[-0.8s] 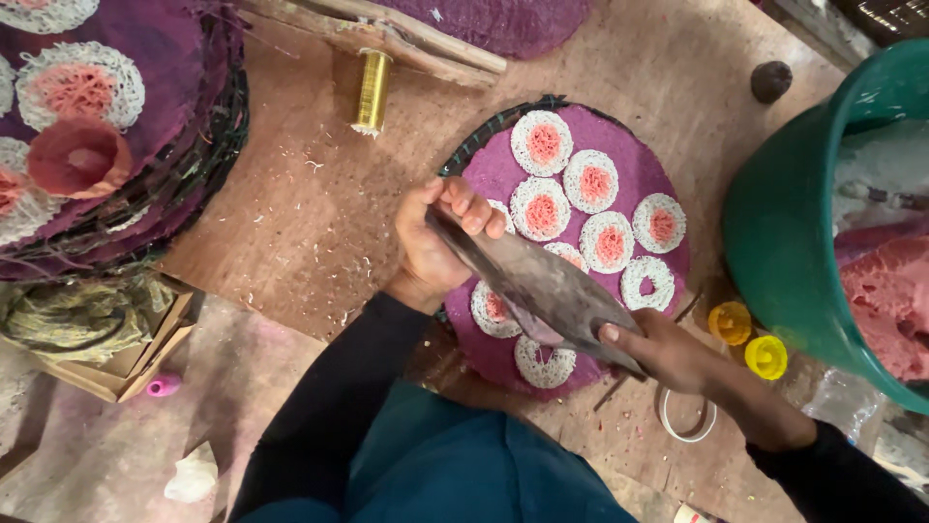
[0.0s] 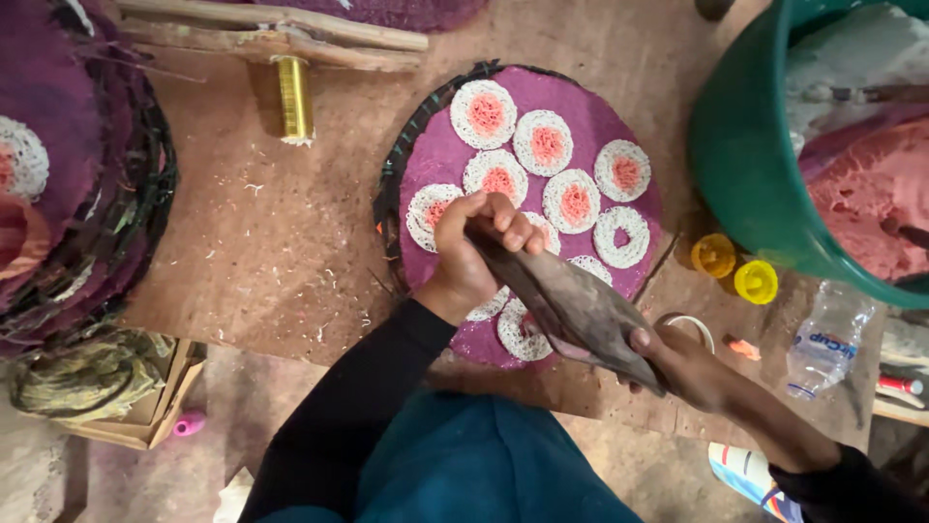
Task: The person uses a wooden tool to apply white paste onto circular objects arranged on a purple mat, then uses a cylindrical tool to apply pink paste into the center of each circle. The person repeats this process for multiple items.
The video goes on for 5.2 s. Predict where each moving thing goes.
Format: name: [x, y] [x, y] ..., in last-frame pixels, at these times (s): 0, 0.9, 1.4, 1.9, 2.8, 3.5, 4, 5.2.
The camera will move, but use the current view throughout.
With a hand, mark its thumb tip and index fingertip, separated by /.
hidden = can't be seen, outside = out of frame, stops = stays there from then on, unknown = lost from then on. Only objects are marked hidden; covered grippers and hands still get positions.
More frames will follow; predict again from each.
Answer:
wooden dough press: [570, 308] [632, 281] [623, 279] [674, 158] [713, 147] [670, 287] [616, 287] outside
left hand: [475, 192]/[494, 227] [565, 142]/[584, 182] [563, 153]/[573, 183] [580, 22]/outside [419, 261]/[388, 230] [662, 113]/[693, 92] [562, 145]/[568, 190] [377, 220]/[323, 181]
right hand: [639, 329]/[621, 372] [699, 311]/[678, 363] [685, 303]/[685, 363] [752, 267]/[743, 197] [721, 212]/[681, 196] [736, 374]/[667, 349] [679, 312]/[668, 362] [645, 60]/[711, 38]

